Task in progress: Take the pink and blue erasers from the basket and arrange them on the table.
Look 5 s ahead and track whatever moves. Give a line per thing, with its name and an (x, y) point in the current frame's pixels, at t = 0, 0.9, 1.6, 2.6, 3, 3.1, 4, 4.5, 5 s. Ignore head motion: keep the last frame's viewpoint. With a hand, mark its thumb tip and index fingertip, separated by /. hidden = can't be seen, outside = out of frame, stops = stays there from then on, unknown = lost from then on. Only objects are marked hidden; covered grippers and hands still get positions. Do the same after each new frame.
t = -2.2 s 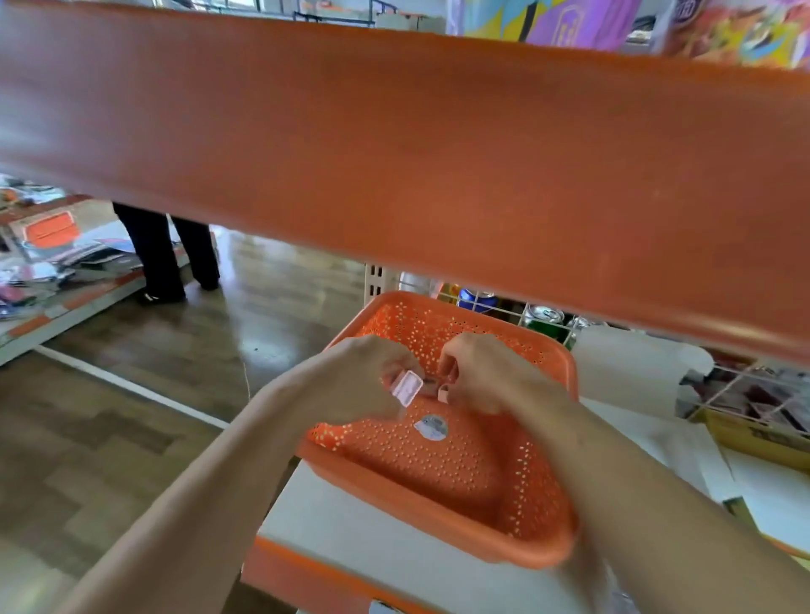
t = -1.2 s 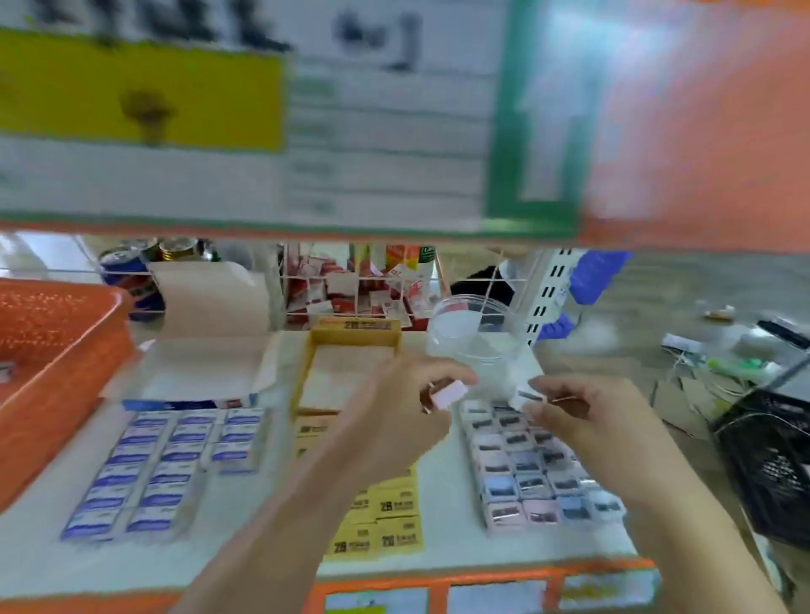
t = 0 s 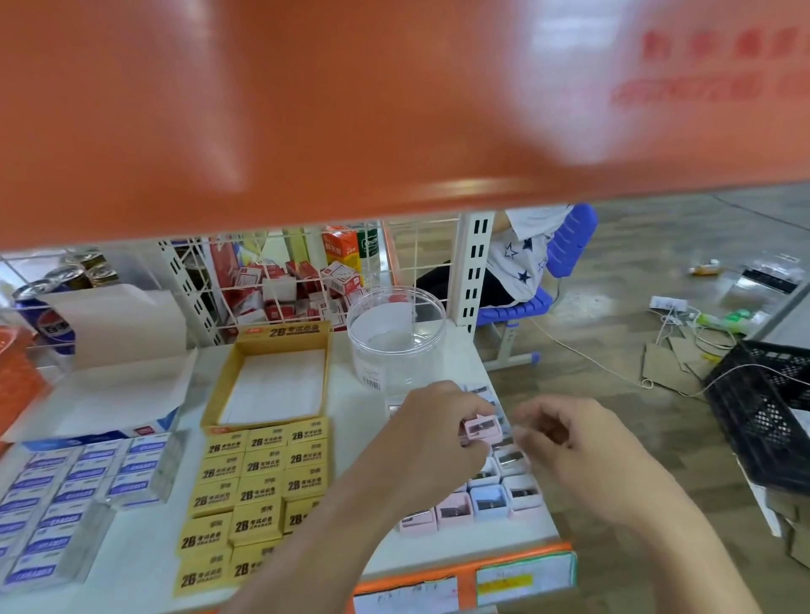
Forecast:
pink pencil sharpener: (482, 429) (461, 408) stops
pink pencil sharpener: outside outside outside outside outside outside (414, 391) (453, 388) (465, 385)
pale pencil sharpener: outside outside outside outside outside outside (496, 385) (495, 415) (497, 420)
left hand: (488, 436)/(507, 411) (459, 423)/(459, 405) (10, 467)/(51, 434) unknown
right hand: (510, 427)/(503, 436) (503, 422)/(500, 439) (29, 439)/(33, 396) outside outside outside (486, 400)/(492, 398) (494, 421)/(492, 415) (497, 394)/(489, 400)

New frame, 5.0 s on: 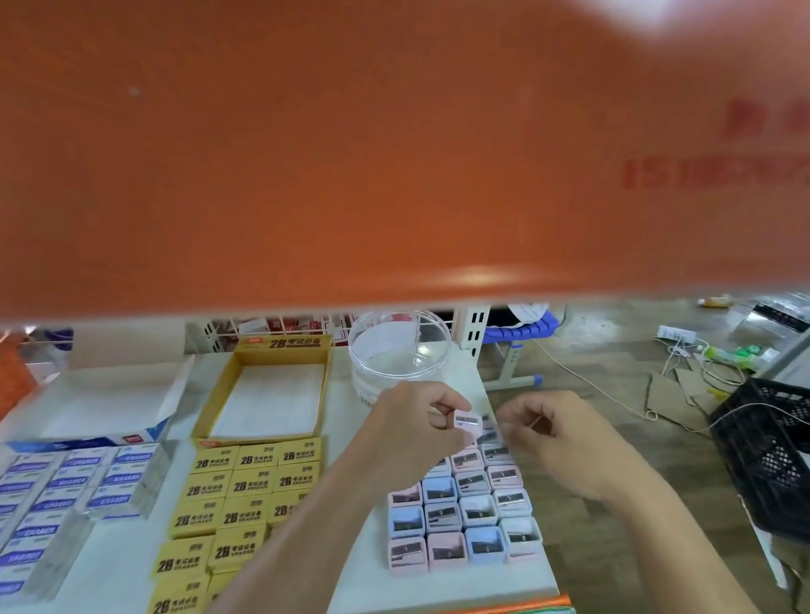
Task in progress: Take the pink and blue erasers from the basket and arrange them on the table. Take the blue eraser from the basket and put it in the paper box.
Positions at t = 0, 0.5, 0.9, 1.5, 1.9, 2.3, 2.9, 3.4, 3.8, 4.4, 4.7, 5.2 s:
pink pencil sharpener: (467, 422) (429, 419) (403, 435) (403, 435) hidden hidden hidden hidden hidden hidden hidden hidden
blue and white eraser: hidden hidden hidden hidden hidden hidden hidden (6, 464) (22, 457) (69, 404) (81, 403) (101, 388)
blue and white eraser: hidden hidden hidden hidden hidden hidden hidden (121, 455) (130, 450) (121, 399) (133, 396) (126, 386)
left hand: (475, 433)/(473, 405) (450, 409)/(452, 387) (413, 407)/(414, 393) (374, 417)/(376, 388) (194, 462)/(206, 430) (177, 462)/(190, 465) outside/(4, 470) (20, 448)/(29, 452) (36, 445)/(28, 449) (74, 362)/(90, 360) (89, 395)/(96, 375) (98, 375)/(114, 350)
right hand: (498, 427)/(490, 432) (503, 413)/(500, 432) (494, 418)/(492, 441) (467, 405)/(463, 390) (265, 439)/(262, 411) (281, 452)/(285, 454) (72, 448)/(73, 436) (120, 455)/(119, 458) (143, 442)/(130, 444) (121, 396)/(132, 391) (134, 394)/(146, 380) (135, 380)/(137, 373)

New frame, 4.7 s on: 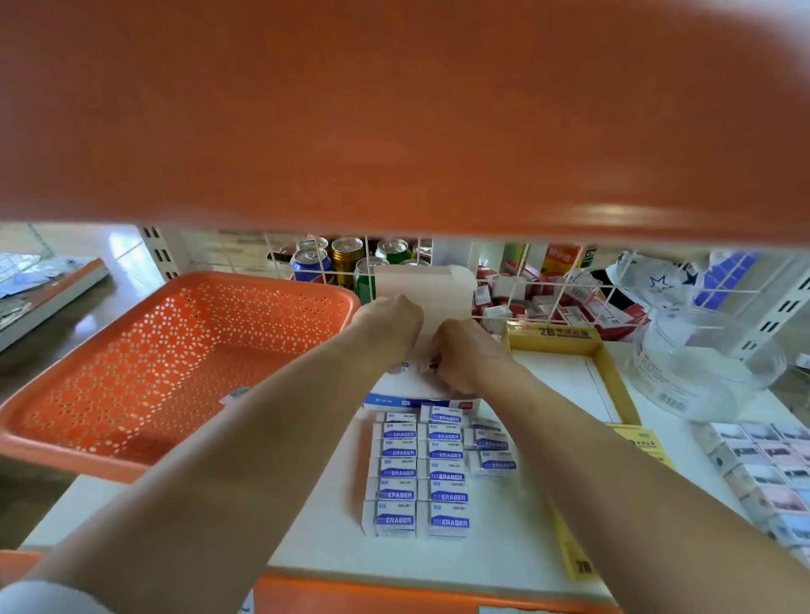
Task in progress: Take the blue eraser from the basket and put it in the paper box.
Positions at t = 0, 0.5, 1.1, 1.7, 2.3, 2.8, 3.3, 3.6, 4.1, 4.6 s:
blue and white eraser: hidden hidden hidden (408, 423) (405, 377) (403, 372) (407, 368) (410, 365) (406, 364) hidden
blue and white eraser: hidden (442, 417) (442, 417) (437, 417) (441, 378) (430, 369) (428, 363) (429, 364) stops
left hand: (398, 360)/(396, 343) (395, 343)/(397, 322) (396, 332)/(401, 329) (405, 434)/(398, 419) (408, 371)/(399, 349) (386, 366)/(386, 347) (413, 382)/(397, 353) (410, 374)/(391, 349) (387, 361)/(390, 346) (405, 402)/(400, 388)
right hand: (438, 364)/(437, 352) (442, 351)/(434, 346) (455, 339)/(442, 346) (437, 417)/(438, 408) (451, 370)/(448, 357) (441, 360)/(433, 363) (444, 355)/(431, 360) (447, 357)/(438, 357) (442, 357)/(434, 355) (442, 418)/(440, 407)

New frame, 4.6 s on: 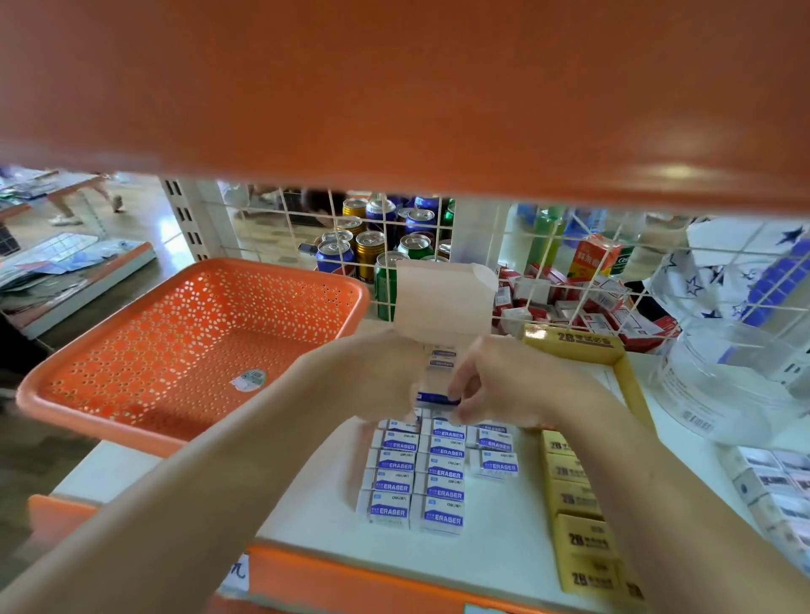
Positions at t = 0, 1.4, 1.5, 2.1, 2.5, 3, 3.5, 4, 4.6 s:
blue and white eraser: (404, 423) (415, 375) (410, 380) (413, 378) (413, 373) (409, 375) stops
blue and white eraser: (448, 419) (428, 365) (425, 368) (434, 380) stops
blue and white eraser: hidden hidden hidden hidden hidden hidden (400, 446) (397, 462) (417, 378)
blue and white eraser: hidden hidden hidden hidden hidden hidden (483, 431) (484, 444) (469, 383)
left hand: (410, 395)/(408, 381) (391, 360)/(403, 349) (396, 361)/(402, 351) (399, 361)/(400, 349) (399, 362)/(394, 352) (404, 358)/(410, 353) (421, 463)/(417, 439) (413, 463)/(403, 446) (418, 372)/(418, 367)
right hand: (446, 414)/(445, 402) (434, 364)/(432, 359) (433, 367)/(430, 364) (445, 377)/(439, 372) (444, 372)/(436, 368) (444, 363)/(441, 363) (462, 430)/(463, 418) (477, 440)/(468, 425) (464, 389)/(465, 384)

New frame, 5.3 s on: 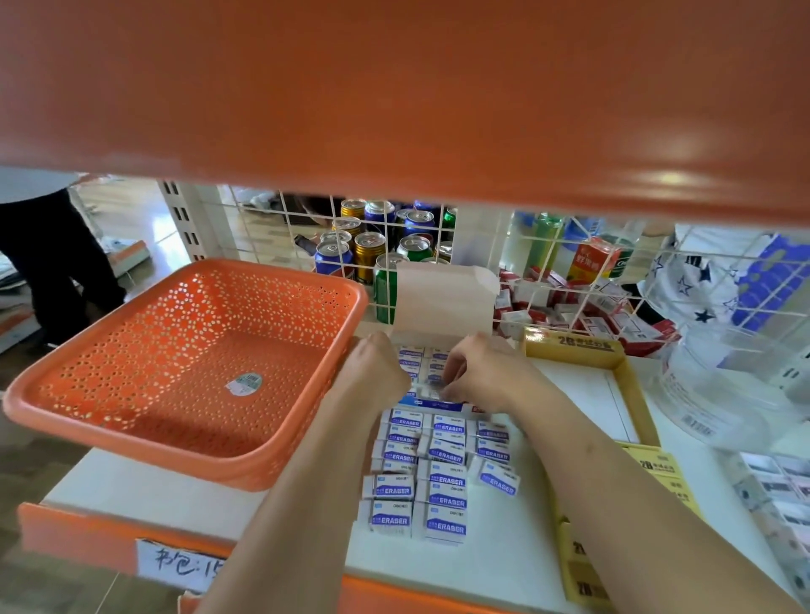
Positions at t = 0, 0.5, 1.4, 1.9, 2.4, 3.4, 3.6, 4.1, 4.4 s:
blue and white eraser: hidden hidden hidden (398, 456) (402, 460) (426, 391) (420, 392) (416, 400) (412, 397)
blue and white eraser: (499, 479) (499, 479) (499, 479) (499, 479) (498, 483) (447, 392) (445, 398) stops
left hand: (390, 377)/(385, 354) (393, 384)/(378, 362) (398, 391)/(389, 383) (396, 375)/(395, 378) (426, 466)/(405, 463) (412, 378)/(429, 385) (409, 380)/(425, 391) (388, 381)/(391, 382) (387, 376)/(383, 364)
right hand: (437, 393)/(439, 386) (436, 395)/(439, 384) (439, 392)/(442, 381) (460, 383)/(460, 379) (477, 466)/(479, 461) (458, 382)/(447, 377) (459, 393)/(441, 391) (445, 400)/(444, 392) (443, 398)/(446, 388)

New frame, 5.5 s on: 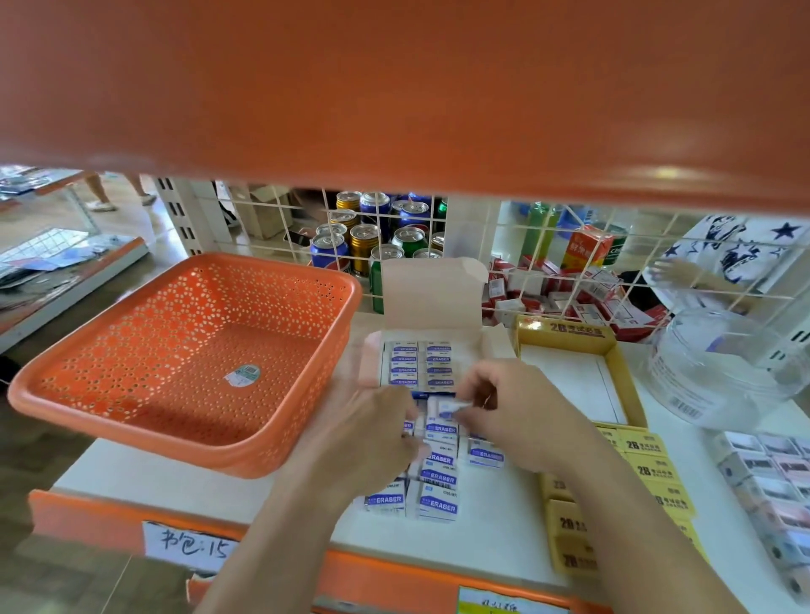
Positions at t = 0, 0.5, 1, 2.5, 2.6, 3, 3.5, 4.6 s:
blue and white eraser: (410, 427) (436, 428) (412, 352) (403, 344) (403, 344) (403, 344) hidden hidden
blue and white eraser: (449, 409) (445, 356) (436, 350) (437, 345) (437, 345) (437, 345) hidden hidden
blue and white eraser: hidden hidden hidden (403, 408) (403, 405) (402, 396) (410, 358) (404, 354)
blue and white eraser: hidden hidden (483, 416) (475, 413) (473, 409) (471, 388) (441, 362) (436, 353)
left hand: (432, 442)/(419, 419) (435, 427)/(414, 430) (402, 337)/(401, 336) (398, 407)/(393, 395) (400, 408)/(394, 391) (405, 387)/(398, 372) (389, 348)/(395, 347) (393, 362)/(393, 348)
right hand: (449, 410)/(457, 406) (449, 354)/(451, 349) (449, 343)/(441, 339) (475, 414)/(467, 406) (478, 413)/(470, 407) (478, 395)/(469, 391) (448, 359)/(440, 353) (432, 344)/(444, 341)

